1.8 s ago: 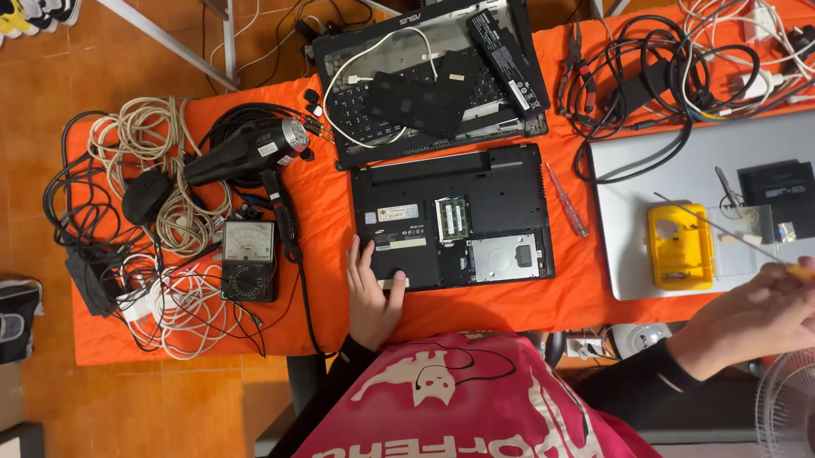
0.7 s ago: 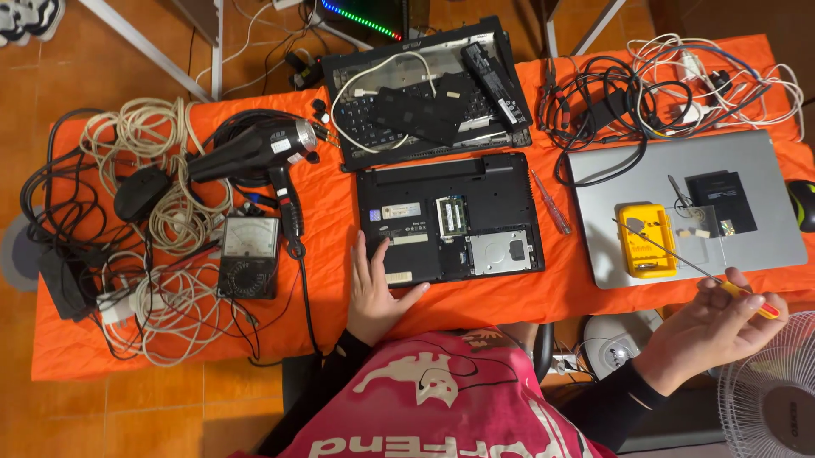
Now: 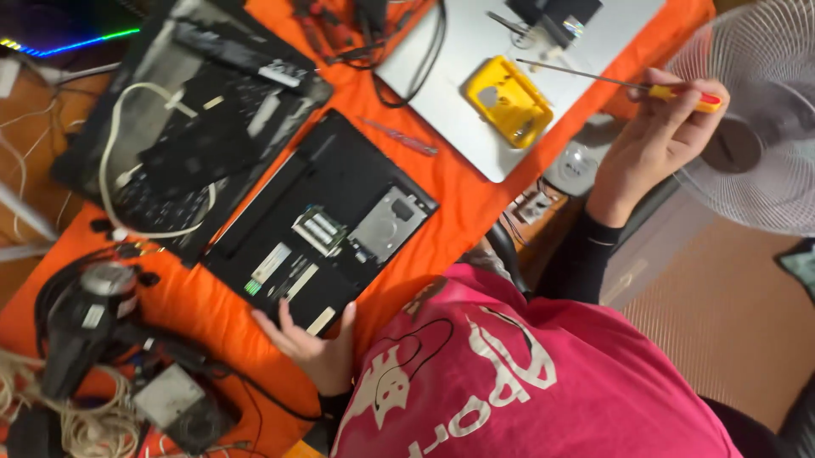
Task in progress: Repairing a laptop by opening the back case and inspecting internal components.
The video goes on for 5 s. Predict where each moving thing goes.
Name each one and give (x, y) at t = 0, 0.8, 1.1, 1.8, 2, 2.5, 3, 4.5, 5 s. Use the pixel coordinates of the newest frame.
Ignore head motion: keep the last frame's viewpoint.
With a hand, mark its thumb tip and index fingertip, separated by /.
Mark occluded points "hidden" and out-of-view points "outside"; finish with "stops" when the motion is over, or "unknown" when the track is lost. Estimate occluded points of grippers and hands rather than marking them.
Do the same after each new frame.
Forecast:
yellow and red screwdriver: (629, 85) (624, 97) (626, 106) (603, 116) (603, 109) (595, 129) (600, 117) (613, 108) (615, 105)
left hand: (354, 305)/(282, 300) (354, 300)/(281, 294) (367, 306)/(295, 301) (364, 316)/(288, 312) (366, 314)/(292, 310) (365, 316)/(296, 305) (362, 320)/(295, 312) (362, 313)/(293, 304) (364, 310)/(292, 301)
right hand: (696, 97)/(690, 85) (678, 106)/(679, 98) (674, 121)/(660, 107) (647, 136)/(621, 131) (642, 137)/(625, 134) (646, 149)/(617, 142) (657, 135)/(622, 131) (662, 130)/(636, 120) (661, 121)/(635, 113)

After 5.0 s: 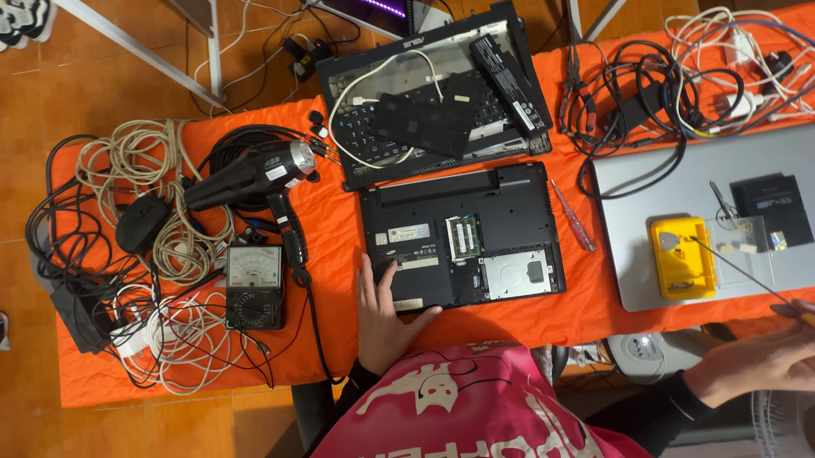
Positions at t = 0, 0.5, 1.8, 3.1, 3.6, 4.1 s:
yellow and red screwdriver: (773, 294) (787, 293) (782, 282) (753, 278) (735, 241) (696, 192)
left hand: (439, 311)/(391, 264) (433, 302)/(377, 257) (432, 298)/(374, 256) (432, 309)/(373, 258) (385, 209)/(354, 168) (355, 173)/(354, 149)
right hand: outside/(789, 313) outside outside (801, 326)/(798, 310) (794, 283)/(789, 268) (759, 216)/(749, 206)

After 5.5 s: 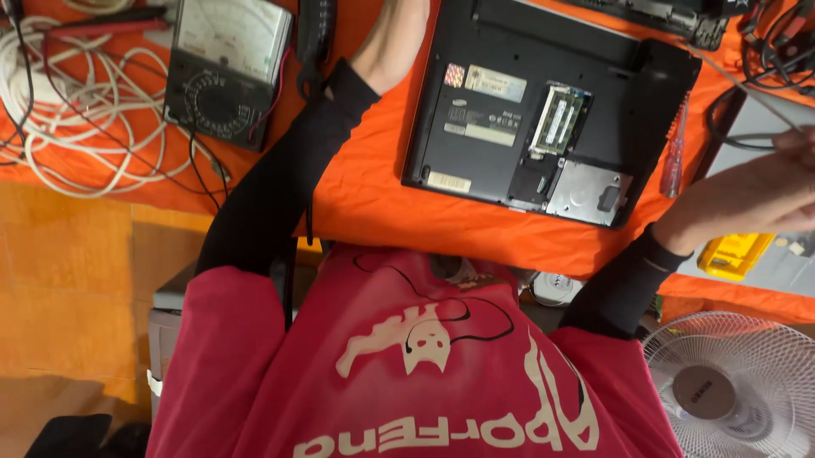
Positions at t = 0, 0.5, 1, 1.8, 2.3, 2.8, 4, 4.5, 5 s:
yellow and red screwdriver: (779, 114) (779, 148) (745, 179) (606, 222) (592, 222) (592, 227) (592, 233) (589, 225) (586, 225)
right hand: outside/(795, 153) outside/(797, 175) (803, 229)/outside (668, 246)/(659, 234) (653, 244)/(648, 234) (649, 245)/(643, 234) (646, 250)/(636, 243) (650, 245)/(635, 235) (645, 248)/(631, 239)

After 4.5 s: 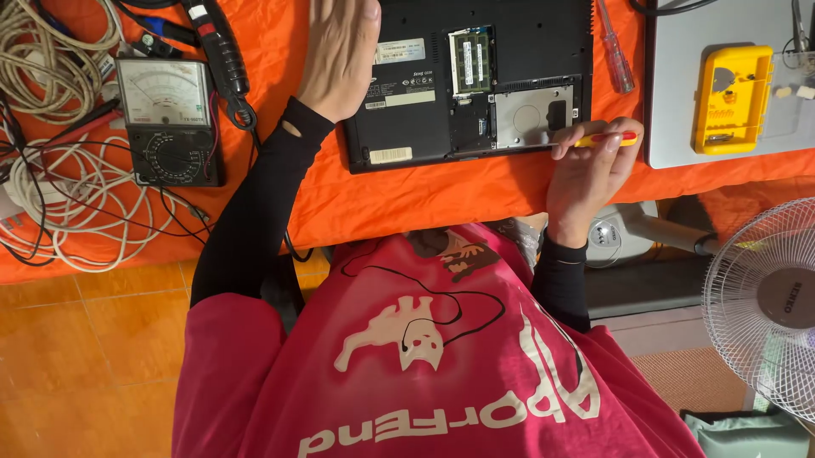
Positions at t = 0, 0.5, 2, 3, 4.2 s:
yellow and red screwdriver: (555, 145) (553, 147) (526, 153) (475, 156) (482, 163)
right hand: (621, 136)/(605, 135) (618, 142)/(603, 140) (567, 158)/(573, 136) (479, 157)/(479, 129) (463, 170)/(473, 162)

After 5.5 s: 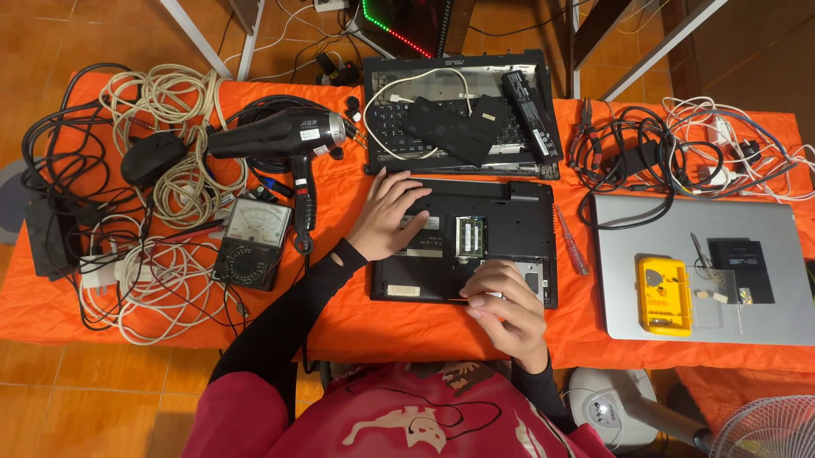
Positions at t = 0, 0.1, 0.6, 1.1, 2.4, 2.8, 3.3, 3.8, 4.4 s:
yellow and red screwdriver: (481, 298) (478, 295) (475, 297) (481, 312) (481, 312) (490, 316) (473, 301) (478, 291) (478, 298)
left hand: (426, 217)/(426, 191) (425, 216)/(427, 192) (425, 215)/(428, 190) (426, 217)/(427, 191) (404, 211)/(411, 197) (402, 218)/(410, 201) (411, 206)/(421, 191) (421, 205)/(427, 189) (418, 203)/(424, 186)
right hand: (465, 306)/(474, 299) (464, 306)/(472, 298) (458, 311)/(465, 301) (463, 322)/(473, 316) (476, 333)/(473, 319) (491, 330)/(482, 326) (462, 311)/(464, 300) (484, 293)/(477, 281) (484, 302)/(484, 286)

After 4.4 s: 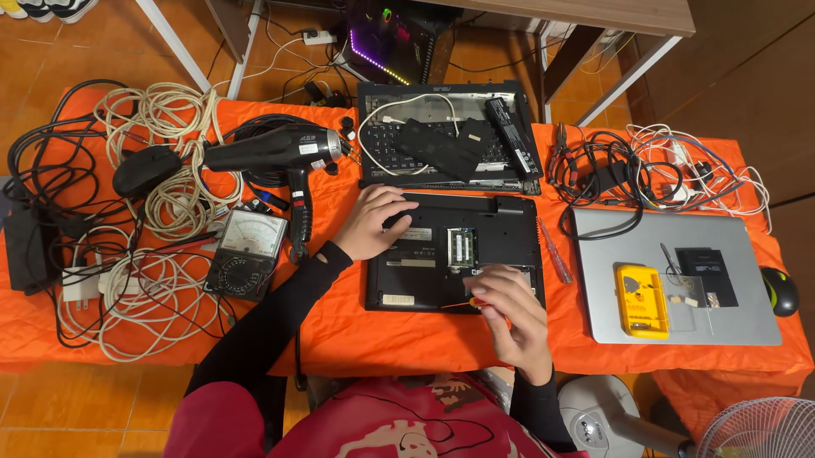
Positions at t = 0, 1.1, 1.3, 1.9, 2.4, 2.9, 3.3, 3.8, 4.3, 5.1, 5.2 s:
left hand: (408, 222)/(414, 207) (408, 230)/(413, 208) (413, 241)/(416, 208) (416, 237)/(419, 204) (416, 236)/(420, 203) (415, 237)/(419, 204) (415, 239)/(417, 205) (414, 241)/(418, 205) (415, 253)/(416, 208) (410, 254)/(404, 199) (408, 285)/(404, 255)
right hand: (476, 306)/(476, 289) (477, 311)/(478, 301) (473, 311)/(475, 303) (476, 305)/(475, 295) (476, 306)/(476, 292) (477, 309)/(477, 297) (477, 306)/(475, 293) (481, 299)/(477, 284) (464, 311)/(471, 301) (453, 306)/(457, 296) (455, 306)/(458, 296)

